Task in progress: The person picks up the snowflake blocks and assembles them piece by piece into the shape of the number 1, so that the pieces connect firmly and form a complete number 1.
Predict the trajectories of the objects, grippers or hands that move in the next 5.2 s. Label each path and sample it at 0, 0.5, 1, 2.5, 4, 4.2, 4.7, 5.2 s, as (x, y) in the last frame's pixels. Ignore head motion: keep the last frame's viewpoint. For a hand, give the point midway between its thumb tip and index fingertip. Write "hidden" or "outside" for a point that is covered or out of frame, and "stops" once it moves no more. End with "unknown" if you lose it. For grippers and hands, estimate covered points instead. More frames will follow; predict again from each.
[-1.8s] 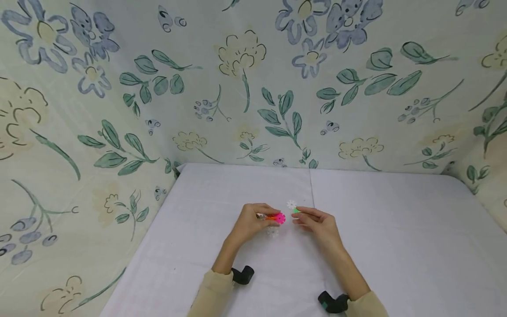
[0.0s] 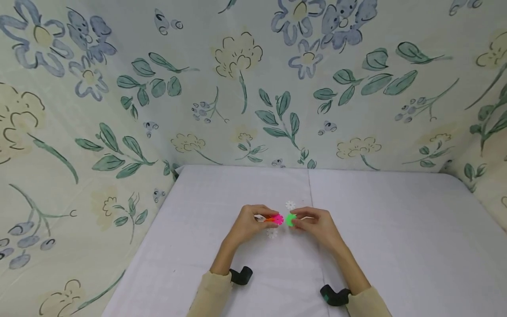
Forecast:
green snowflake block: (291, 219) (288, 218) (286, 216) (284, 219) stops

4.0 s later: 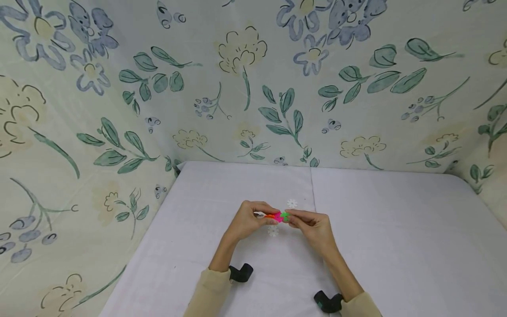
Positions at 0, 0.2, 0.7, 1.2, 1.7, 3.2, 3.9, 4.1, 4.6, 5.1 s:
multicolored snowflake block chain: (268, 216) (267, 216) (268, 217) (267, 217) (266, 217) (254, 213) (254, 213) (254, 214) (256, 214) (258, 215)
green snowflake block: (285, 217) (285, 217) (284, 217) (283, 218) (281, 219) (269, 214) (269, 214) (269, 215) (271, 215) (274, 217)
left hand: (283, 219) (283, 218) (282, 219) (285, 220) (287, 220) (272, 216) (273, 216) (273, 216) (274, 217) (277, 218)
right hand: (292, 217) (292, 217) (292, 217) (290, 217) (290, 217) (285, 213) (280, 218) (280, 219) (284, 218) (292, 215)

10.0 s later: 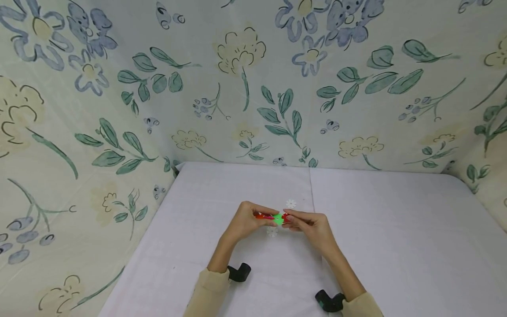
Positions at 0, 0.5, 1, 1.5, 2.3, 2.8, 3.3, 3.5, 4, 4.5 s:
green snowflake block: (279, 219) (279, 218) (280, 216) (280, 216) (283, 214) (280, 215) (277, 217) (275, 217) (273, 216) (265, 212)
red snowflake block: (285, 217) (286, 215) (287, 215) (287, 216) (288, 212) (286, 214) (284, 216) (283, 217) (281, 217) (273, 212)

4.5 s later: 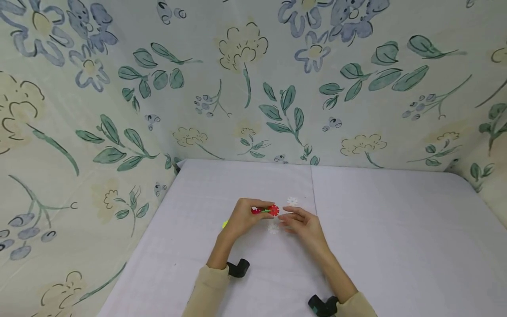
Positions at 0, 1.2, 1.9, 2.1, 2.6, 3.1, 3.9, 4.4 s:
white snowflake block: (273, 228) (273, 228) (274, 233) (274, 234) (277, 226) (285, 215) stops
right hand: (288, 215) (277, 229) (277, 235) (277, 235) (280, 226) (291, 216) stops

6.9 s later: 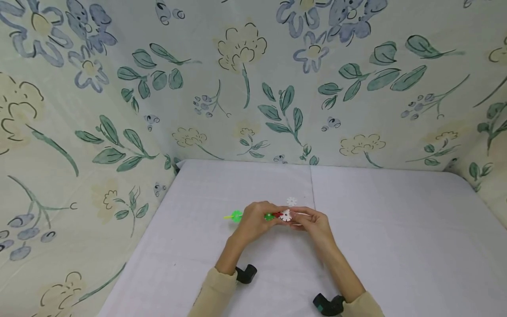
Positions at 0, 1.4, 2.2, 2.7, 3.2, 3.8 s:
multicolored snowflake block chain: (267, 217) (257, 211) stops
green snowflake block: (269, 217) (257, 211) stops
red snowflake block: (278, 215) (265, 211) stops
white snowflake block: (285, 216) (274, 211) (275, 212) stops
white snowflake block: (292, 202) (291, 201) (291, 210) (289, 214) (286, 215) (285, 215)
left hand: (291, 217) (278, 214) (279, 214) (281, 216) stops
right hand: (295, 213) (296, 203) (299, 209) (295, 213) stops

